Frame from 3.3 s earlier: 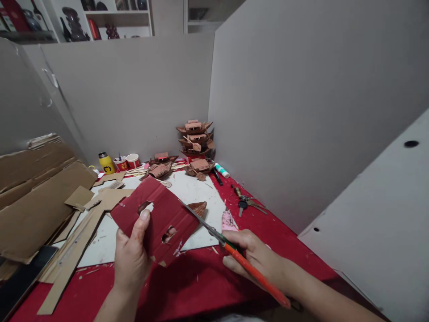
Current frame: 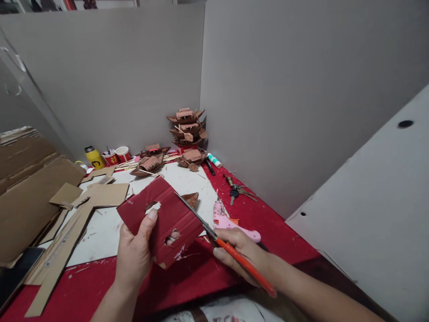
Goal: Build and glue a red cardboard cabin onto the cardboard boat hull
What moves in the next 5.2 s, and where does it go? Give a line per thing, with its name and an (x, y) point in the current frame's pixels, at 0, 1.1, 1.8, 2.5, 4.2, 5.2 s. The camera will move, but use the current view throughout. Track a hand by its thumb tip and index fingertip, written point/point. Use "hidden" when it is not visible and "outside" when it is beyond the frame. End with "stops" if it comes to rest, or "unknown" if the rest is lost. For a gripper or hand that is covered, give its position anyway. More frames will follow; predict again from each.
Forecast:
red cardboard cabin piece with two windows: (162, 221) (174, 228) (178, 236) (166, 250) hidden (105, 256)
scissors with orange and green handles: (217, 240) (222, 244) (226, 250) (212, 250) (193, 299) (195, 276)
left hand: (154, 210)/(148, 199) (163, 211)/(156, 200) (168, 218)/(160, 206) (155, 231)/(149, 220) unknown
right hand: (211, 256)/(225, 256) (215, 254)/(223, 264) (211, 261)/(206, 265) (202, 275)/(207, 269) outside/(216, 314) (191, 306)/(207, 292)

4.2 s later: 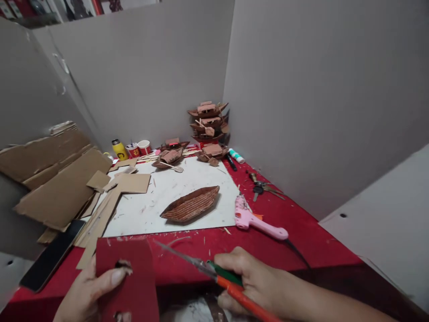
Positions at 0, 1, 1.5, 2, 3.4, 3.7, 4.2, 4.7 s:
red cardboard cabin piece with two windows: hidden (138, 229) (138, 227) (141, 228) (152, 234) (161, 238) (168, 243) (174, 249)
scissors with orange and green handles: (216, 276) (218, 256) (220, 251) (221, 253) (224, 255) (224, 251) (221, 250) (220, 249)
right hand: (220, 304)/(239, 291) (215, 279)/(229, 272) (215, 272)/(233, 267) (216, 273)/(235, 269) (219, 273)/(239, 273) (219, 268)/(238, 269) (216, 267)/(234, 266) (215, 267)/(227, 264)

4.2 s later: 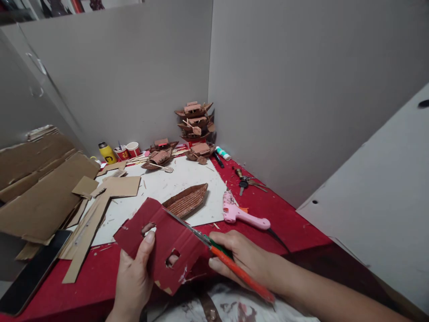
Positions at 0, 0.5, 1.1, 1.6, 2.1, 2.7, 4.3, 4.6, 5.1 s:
red cardboard cabin piece with two windows: (160, 245) (166, 250) (169, 253) (166, 257) (156, 265) (129, 284) (141, 219) (140, 211) (149, 206)
scissors with orange and green handles: (211, 246) (210, 246) (209, 243) (209, 245) (216, 243) (215, 261) (213, 208) (223, 223) (222, 228)
left hand: (147, 230)/(142, 222) (151, 232)/(146, 223) (156, 235)/(151, 225) (157, 238)/(152, 228) (159, 244)/(156, 242) (137, 262)/(136, 258) (147, 216)/(138, 204) (146, 213)/(136, 201) (159, 206)/(146, 195)
right hand: (207, 263)/(224, 260) (205, 264)/(218, 259) (207, 261)/(218, 259) (206, 262)/(220, 259) (212, 263)/(231, 256) (211, 282)/(232, 270) (195, 223)/(205, 218) (222, 243)/(219, 236) (221, 251)/(216, 241)

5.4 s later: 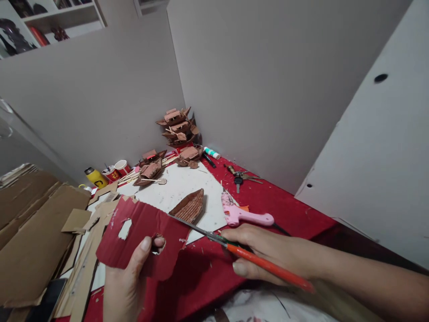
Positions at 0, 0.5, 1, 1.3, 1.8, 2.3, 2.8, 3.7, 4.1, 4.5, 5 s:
red cardboard cabin piece with two windows: (143, 238) (149, 236) (153, 236) (156, 236) (166, 246) (164, 247) (175, 252) (182, 258) (191, 266) (187, 277) (180, 302)
scissors with orange and green handles: (227, 244) (226, 243) (230, 245) (231, 250) (233, 247) (233, 251) (230, 247) (228, 249) (229, 248) (230, 252) (231, 263)
left hand: (151, 236)/(139, 227) (160, 234)/(151, 229) (162, 235)/(151, 229) (164, 235)/(152, 229) (174, 244)/(168, 247) (151, 239)/(146, 230) (160, 241)/(150, 230) (167, 247)/(159, 233) (175, 251)/(168, 236) (176, 258)/(170, 245) (173, 276)/(172, 262)
right hand: (232, 272)/(233, 263) (229, 268)/(235, 262) (229, 264)/(243, 262) (229, 271)/(246, 267) (231, 271)/(244, 264) (231, 273)/(245, 266) (227, 271)/(240, 266) (227, 272)/(228, 269) (228, 264)/(239, 264) (228, 273)/(243, 266) (229, 288)/(246, 275)

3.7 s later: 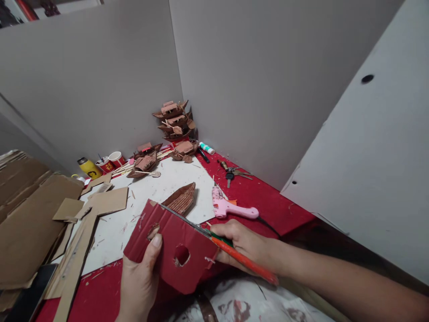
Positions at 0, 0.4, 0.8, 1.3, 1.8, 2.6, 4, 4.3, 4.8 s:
red cardboard cabin piece with two windows: (169, 245) (176, 253) (171, 262) (163, 283) outside (107, 278) (175, 200) (176, 202) (177, 204)
scissors with orange and green handles: (211, 237) (212, 236) (212, 239) (213, 247) outside (186, 170) (174, 174) stops
left hand: (154, 235)/(148, 223) (162, 239)/(157, 225) (162, 245)/(158, 233) (157, 260)/(158, 249) outside (102, 272)/(100, 243) (169, 207)/(161, 190) (168, 216)/(170, 203) (174, 224)/(175, 209)
right hand: (209, 258)/(210, 256) (211, 251)/(221, 251) (210, 259)/(225, 253) (209, 271)/(226, 261) outside (189, 177)/(197, 172) (177, 190)/(174, 192) (179, 189)/(175, 194) (183, 188)/(177, 196)

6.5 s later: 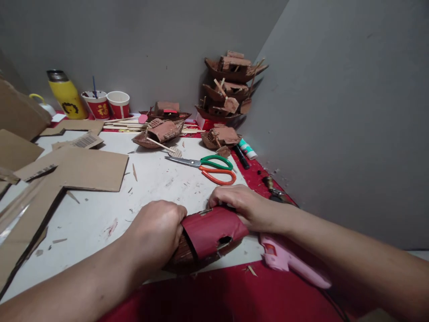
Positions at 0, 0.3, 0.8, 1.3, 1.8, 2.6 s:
red cardboard cabin piece with two windows: (213, 232) (211, 237) (213, 256) (209, 253) (188, 220) (197, 230)
brown cardboard boat hull: (196, 253) (189, 260) (185, 254) (181, 247) (178, 242) (184, 259)
pink hot glue gun: (290, 259) (290, 259) (290, 259) (290, 259) (290, 259) (336, 262)
left hand: (174, 228)/(180, 239) (174, 228)/(178, 234) (168, 247)/(183, 245) (178, 239)/(185, 241) (173, 222)/(179, 229) (170, 228)/(182, 230)
right hand: (215, 214)/(214, 214) (217, 213)/(215, 220) (227, 217)/(221, 222) (227, 219)/(219, 223) (288, 210)/(269, 206) (354, 283)/(322, 250)

